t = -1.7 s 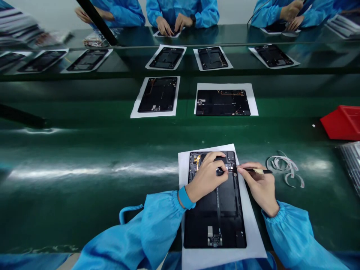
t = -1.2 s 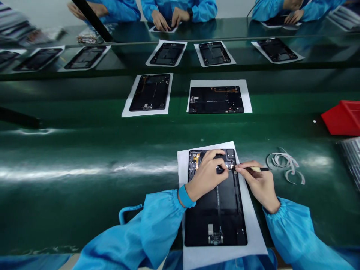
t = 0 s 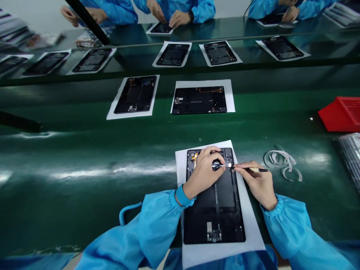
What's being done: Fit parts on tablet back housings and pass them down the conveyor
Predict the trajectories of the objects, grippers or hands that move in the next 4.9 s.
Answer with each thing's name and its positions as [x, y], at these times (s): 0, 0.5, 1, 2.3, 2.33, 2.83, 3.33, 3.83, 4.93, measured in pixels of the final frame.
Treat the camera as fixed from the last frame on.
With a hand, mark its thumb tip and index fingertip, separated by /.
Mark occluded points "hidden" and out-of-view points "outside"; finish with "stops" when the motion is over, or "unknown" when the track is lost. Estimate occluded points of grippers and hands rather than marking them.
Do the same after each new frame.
black tablet back housing on white sheet: [200, 100] [200, 100] [200, 100] [186, 101] [186, 103] [209, 195] [220, 196] stops
black tweezers with cream tape band: [252, 170] [251, 170] [256, 168] [259, 166] [260, 166] [255, 156] [263, 159] [261, 168] [262, 167]
left hand: [223, 167]/[224, 166] [223, 166]/[224, 164] [218, 156]/[220, 158] [164, 108]/[166, 106] [165, 112]/[168, 110] [205, 233]/[203, 200] unknown
right hand: [237, 168]/[237, 168] [236, 168]/[235, 169] [239, 167]/[239, 167] [245, 164]/[244, 163] [246, 164]/[245, 163] [247, 164]/[243, 163] [251, 165]/[251, 167] [245, 168]/[247, 168] [246, 163]/[247, 165]

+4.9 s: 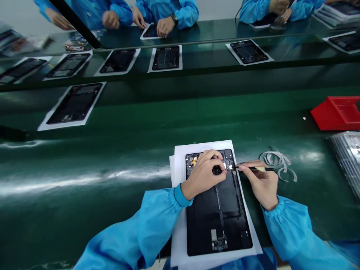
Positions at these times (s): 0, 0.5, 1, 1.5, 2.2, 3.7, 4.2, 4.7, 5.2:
black tweezers with cream tape band: [257, 169] [253, 169] [258, 171] [259, 169] [253, 178] outside outside outside [255, 251]
thin white adhesive backing strip: hidden hidden hidden hidden hidden outside outside outside [231, 239]
left hand: [224, 171]/[223, 173] [224, 171]/[223, 174] [223, 170]/[224, 169] [224, 169]/[226, 163] [225, 169]/[226, 167] outside [217, 264]/[223, 268] outside/[235, 265] outside/[199, 268]
right hand: [241, 166]/[243, 168] [237, 169]/[239, 170] [242, 169]/[242, 170] [244, 168]/[245, 170] [238, 175]/[238, 175] [220, 263]/[202, 246] [231, 263]/[218, 250] outside/[233, 253] [244, 225]/[236, 221]

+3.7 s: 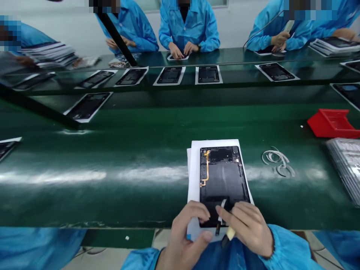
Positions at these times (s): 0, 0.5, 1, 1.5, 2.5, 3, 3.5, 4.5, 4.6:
black tweezers with cream tape band: [230, 234] [252, 252] [252, 256] [256, 217] [252, 202] [311, 180] [272, 186] [241, 199] [241, 199]
thin white adhesive backing strip: [222, 207] [222, 207] [222, 207] [238, 196] [244, 199] [301, 155] hidden hidden hidden
left hand: [213, 230]/[213, 226] [226, 222]/[230, 230] [234, 222]/[240, 224] [206, 238]/[212, 223] unknown
right hand: [228, 219]/[215, 207] [237, 225]/[227, 209] [256, 234]/[239, 213] [248, 199]/[241, 196] [250, 191]/[244, 193] [298, 167]/[295, 166] [271, 178]/[267, 175] [243, 192]/[236, 187] [243, 192]/[237, 187]

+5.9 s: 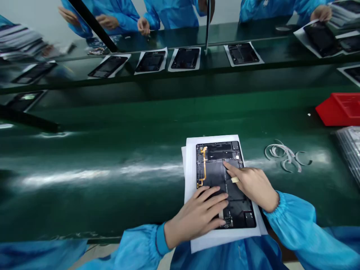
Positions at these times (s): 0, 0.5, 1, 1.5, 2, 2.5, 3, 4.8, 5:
black tablet back housing on white sheet: [223, 184] [223, 184] [223, 184] [225, 175] [203, 145] [180, 93] [127, 102] stops
black tweezers with cream tape band: [235, 180] [237, 179] [244, 170] [269, 164] [253, 142] [245, 146] [248, 151] outside outside
left hand: [225, 219]/[228, 201] [224, 255]/[227, 213] [189, 187]/[188, 192] [179, 180]/[182, 185] [180, 151]/[172, 146] [165, 98]/[162, 97] [181, 119]/[179, 114] outside [214, 265]/[213, 256]
right hand: [232, 175]/[225, 163] [233, 171]/[229, 162] [241, 164]/[242, 168] [256, 156]/[253, 163] [243, 139]/[238, 141] [241, 143]/[236, 150] [243, 149]/[236, 152] [232, 261]/[213, 243] [230, 258]/[214, 244]

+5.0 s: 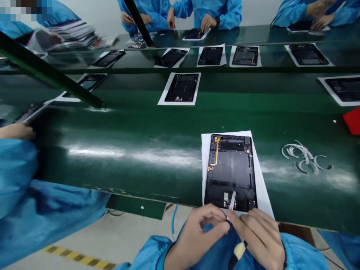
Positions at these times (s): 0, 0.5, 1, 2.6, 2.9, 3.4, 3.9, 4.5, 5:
black tweezers with cream tape band: [239, 251] [260, 269] hidden [312, 168] [263, 188] [248, 185] [249, 184] [249, 185] [255, 202]
thin white adhesive backing strip: [232, 201] [232, 201] [232, 201] [307, 152] hidden hidden hidden hidden hidden
left hand: [229, 226]/[225, 225] [244, 225]/[248, 234] [248, 226]/[253, 236] [226, 223]/[237, 220] [235, 165]/[237, 165] [236, 155]/[236, 155] [236, 154]/[236, 155] [236, 154]/[236, 154] [237, 155]/[238, 146]
right hand: [241, 228]/[228, 212] [264, 247]/[246, 225] unknown

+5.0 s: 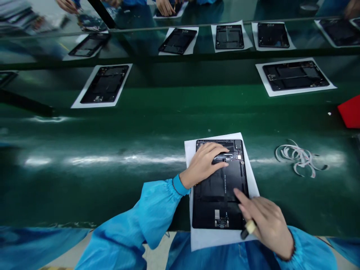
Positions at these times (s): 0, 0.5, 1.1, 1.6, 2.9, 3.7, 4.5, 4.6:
black tablet back housing on white sheet: [221, 182] [221, 182] [221, 182] [221, 182] [188, 104] [179, 69] stops
black tablet back housing on white sheet: [295, 76] [295, 76] [295, 76] [295, 76] [295, 76] [295, 76] [280, 59] [287, 61]
black tweezers with cream tape band: [250, 227] [232, 182] [234, 180] [242, 174] [242, 176] [237, 175] [247, 171] [251, 168]
left hand: [227, 165]/[228, 153] [218, 180]/[219, 179] [230, 266]/[229, 214] [229, 237]/[231, 196] [174, 100]/[173, 102] [224, 85]/[219, 80] [228, 82]/[225, 83] [231, 88]/[230, 89]
right hand: [240, 207]/[232, 190] [228, 174]/[225, 161] [230, 170]/[229, 163] [240, 165]/[236, 161] [242, 165]/[235, 164] [238, 165]/[231, 167] [246, 161]/[238, 162] [253, 158]/[243, 158]

